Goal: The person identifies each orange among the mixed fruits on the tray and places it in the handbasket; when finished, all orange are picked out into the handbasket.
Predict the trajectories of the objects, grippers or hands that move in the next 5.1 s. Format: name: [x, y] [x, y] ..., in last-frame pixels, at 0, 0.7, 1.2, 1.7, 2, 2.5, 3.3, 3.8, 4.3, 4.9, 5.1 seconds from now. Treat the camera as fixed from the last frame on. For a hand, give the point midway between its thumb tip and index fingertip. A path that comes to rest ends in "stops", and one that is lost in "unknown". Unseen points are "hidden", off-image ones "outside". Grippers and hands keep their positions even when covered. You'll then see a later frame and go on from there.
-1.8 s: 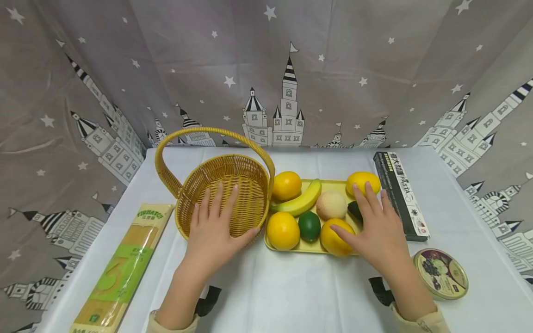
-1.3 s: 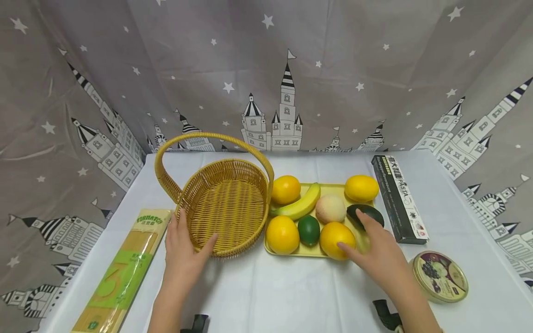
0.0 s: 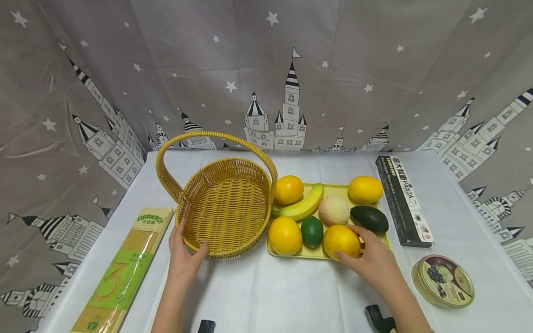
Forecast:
orange: [341, 242] [307, 226] [246, 223] [218, 227] [219, 232] stops
right hand: [332, 237] [300, 223] [238, 219] [209, 222] [209, 228] [211, 232] [273, 191] [362, 166] [360, 179] [356, 183] [356, 184]

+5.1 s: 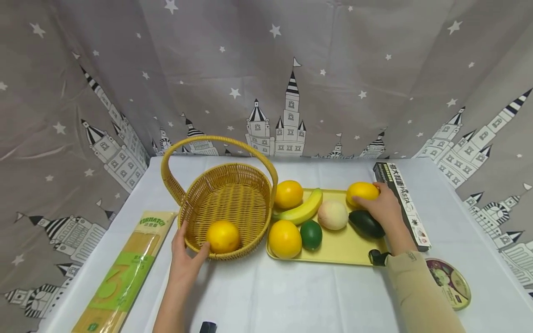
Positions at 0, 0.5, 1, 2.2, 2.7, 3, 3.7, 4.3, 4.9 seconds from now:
orange: [362, 195] [350, 187] [305, 204] [231, 201] [226, 207] [229, 207] stops
right hand: [354, 189] [342, 182] [297, 200] [221, 198] [222, 200] [224, 198] [258, 203] [280, 230] [268, 235]

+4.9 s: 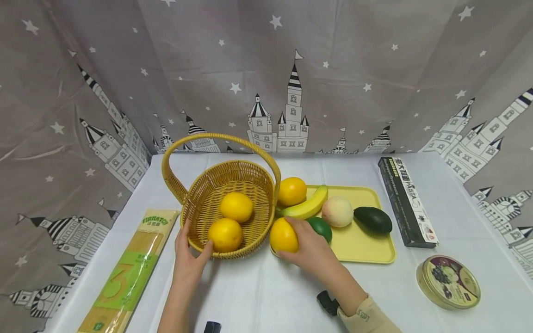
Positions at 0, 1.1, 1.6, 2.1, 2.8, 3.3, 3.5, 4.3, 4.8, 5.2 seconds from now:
orange: [285, 237] [271, 220] [249, 214] [247, 214] [243, 225] stops
orange: [291, 191] [291, 191] [291, 191] [291, 191] [292, 192] [290, 189] [290, 189] [293, 188] [302, 192] [267, 202]
right hand: [271, 233] [261, 220] [240, 213] [252, 214] [281, 184] [277, 186] [278, 186] [283, 185] [294, 188] [258, 199]

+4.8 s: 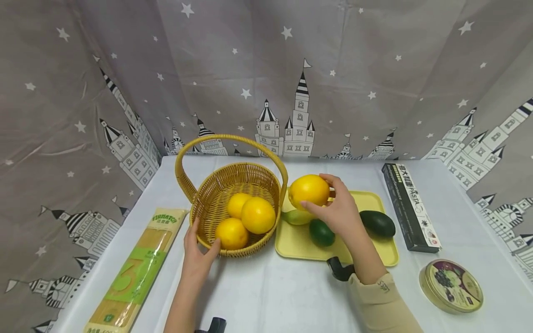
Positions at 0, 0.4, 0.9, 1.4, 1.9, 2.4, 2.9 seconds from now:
orange: [309, 192] [276, 200] [224, 195] [221, 197] [210, 207] stops
right hand: [300, 189] [267, 197] [215, 191] [209, 195] [200, 203] [208, 200] [232, 201]

